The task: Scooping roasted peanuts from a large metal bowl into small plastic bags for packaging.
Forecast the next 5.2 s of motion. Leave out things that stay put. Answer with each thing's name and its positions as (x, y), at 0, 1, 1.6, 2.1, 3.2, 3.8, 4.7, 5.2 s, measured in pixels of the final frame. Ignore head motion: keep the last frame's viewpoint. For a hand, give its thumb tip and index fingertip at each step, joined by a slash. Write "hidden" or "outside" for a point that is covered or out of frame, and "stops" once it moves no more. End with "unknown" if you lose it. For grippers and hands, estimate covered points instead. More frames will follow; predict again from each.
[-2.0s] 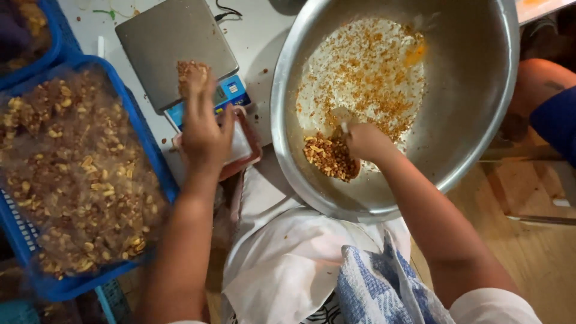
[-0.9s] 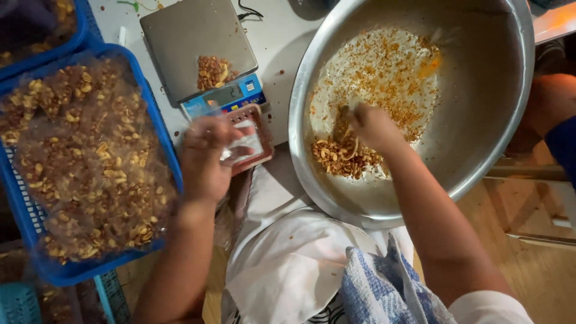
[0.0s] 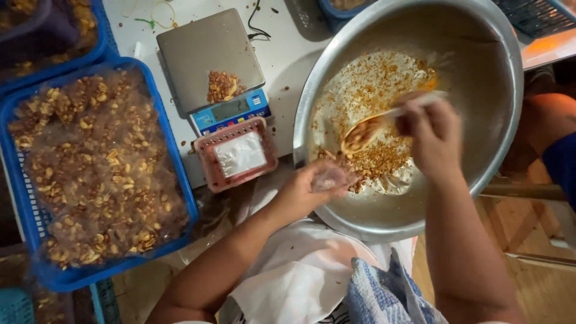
white plastic spoon: (380, 123) (350, 159) (411, 147) (440, 150) (390, 165) (378, 164) (391, 169) (380, 163)
small clear peanut bag: (224, 86) (224, 86) (224, 86) (224, 86) (338, 192) (349, 214) (328, 143) (358, 207)
small clear peanut bag: (331, 176) (314, 164) (347, 185) (334, 169) (210, 72) stops
left hand: (347, 197)/(341, 178) (323, 177)/(322, 151) (355, 204)/(361, 174) (334, 154)/(351, 155) (340, 181)/(340, 165) (353, 194)/(361, 192) (313, 122)/(310, 124) (369, 203)/(377, 185)
right hand: (406, 107)/(396, 109) (349, 156)/(354, 160) (457, 144)/(444, 145) (490, 149)/(479, 151) (421, 158)/(415, 159) (409, 157)/(400, 157) (421, 161)/(414, 161) (412, 155)/(403, 154)

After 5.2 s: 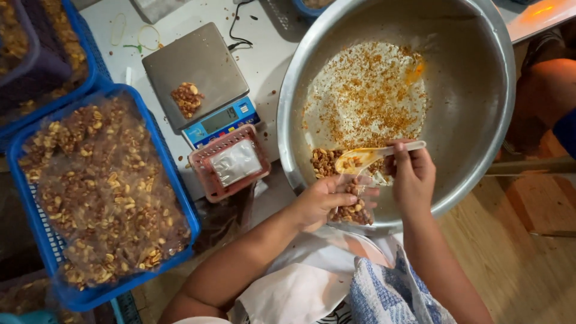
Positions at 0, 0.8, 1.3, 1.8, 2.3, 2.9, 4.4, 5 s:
white plastic spoon: (371, 156) (381, 163) (392, 157) (380, 159) (392, 154) (317, 153) (326, 137) (370, 143)
small clear peanut bag: (351, 203) (204, 66) (178, 91) (82, 141) hidden hidden hidden hidden
small clear peanut bag: (187, 99) (166, 105) (157, 108) (73, 149) hidden hidden hidden hidden
small clear peanut bag: hidden hidden hidden hidden hidden (244, 162) (303, 187) (317, 179)
left hand: (362, 198)/(368, 179) (206, 71)/(215, 63) (167, 97)/(170, 89) (105, 139)/(90, 128) (239, 175)/(232, 157) (244, 184)/(230, 156) (313, 197)/(310, 181) (334, 191)/(332, 172)
right hand: (401, 144)/(392, 144) (408, 151)/(399, 154) (416, 149)/(413, 148) (406, 147)/(400, 150) (411, 142)/(408, 145) (304, 139)/(311, 140) (339, 113)/(334, 119) (388, 135)/(388, 142)

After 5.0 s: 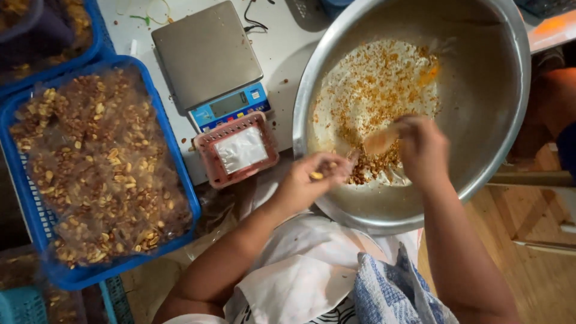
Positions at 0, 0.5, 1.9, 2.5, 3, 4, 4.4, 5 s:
white plastic spoon: (385, 138) (332, 153) (434, 139) (393, 165) (360, 155) (362, 155) (419, 152) (385, 153)
small clear peanut bag: (328, 170) (299, 165) (369, 180) (204, 78) stops
small clear peanut bag: hidden hidden hidden hidden (244, 146) (291, 164) (350, 177) (312, 157)
left hand: (347, 183)/(348, 163) (323, 174)/(318, 148) (375, 189)/(384, 176) (235, 103)/(220, 77) (241, 160)/(236, 144) (307, 171)/(306, 159) (367, 192)/(365, 181) (333, 168)/(329, 154)
right hand: (405, 131)/(404, 138) (329, 147)/(335, 149) (476, 130)/(463, 133) (419, 152)/(415, 159) (365, 150)/(371, 154) (379, 136)/(375, 141) (459, 160)/(452, 156) (392, 136)/(399, 143)

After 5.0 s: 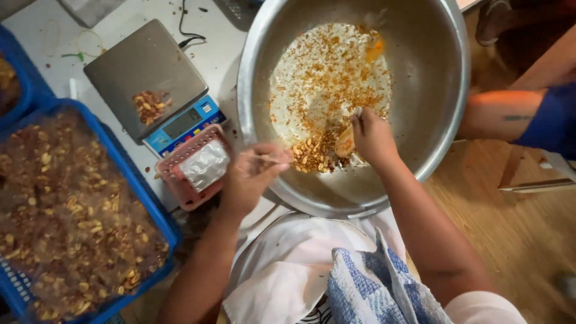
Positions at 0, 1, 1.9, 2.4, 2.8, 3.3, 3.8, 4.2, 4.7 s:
white plastic spoon: (348, 137) (285, 141) (355, 121) (316, 148) (303, 166) (322, 128) (362, 126) (363, 153) (365, 136)
small clear peanut bag: (151, 105) (151, 105) (151, 105) (151, 105) (151, 105) (151, 105) (151, 105) (136, 122) (115, 145)
small clear peanut bag: (268, 161) (257, 177) (313, 169) (273, 171) (272, 175) (292, 180) (307, 166) (153, 81) (140, 77)
left hand: (291, 167)/(285, 154) (274, 182)/(266, 163) (327, 182)/(325, 157) (294, 178)/(284, 155) (288, 182)/(278, 157) (311, 193)/(304, 165) (300, 167)/(307, 157) (150, 82)/(147, 71) (84, 141)/(93, 132)
right hand: (351, 120)/(359, 124) (282, 114)/(282, 121) (365, 109)/(368, 111) (324, 148)/(326, 147) (290, 152)/(300, 151) (341, 104)/(336, 109) (392, 127)/(386, 124) (389, 140)/(385, 143) (392, 115)/(385, 116)

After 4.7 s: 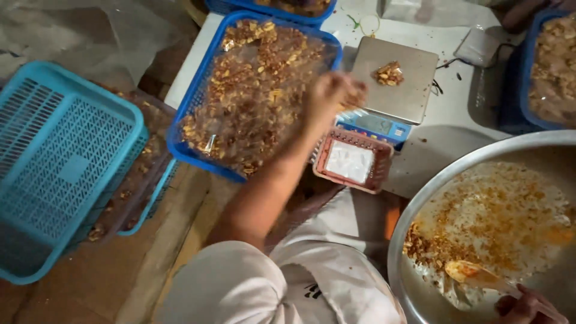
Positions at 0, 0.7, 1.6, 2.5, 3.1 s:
white plastic spoon: (481, 278) (490, 293) (442, 225) (430, 225) (413, 223)
small clear peanut bag: (348, 97) (314, 69) hidden hidden hidden
small clear peanut bag: (389, 74) (389, 74) (389, 74) (387, 163) (380, 197)
left hand: (347, 79)/(349, 78) (324, 85)/(324, 59) (383, 97)/(402, 73) (396, 176)/(405, 145) (386, 212)/(398, 187)
right hand: (531, 294)/(518, 285) (531, 311)/(522, 315) (455, 211)/(448, 218) (434, 209)/(431, 211) (419, 205)/(420, 213)

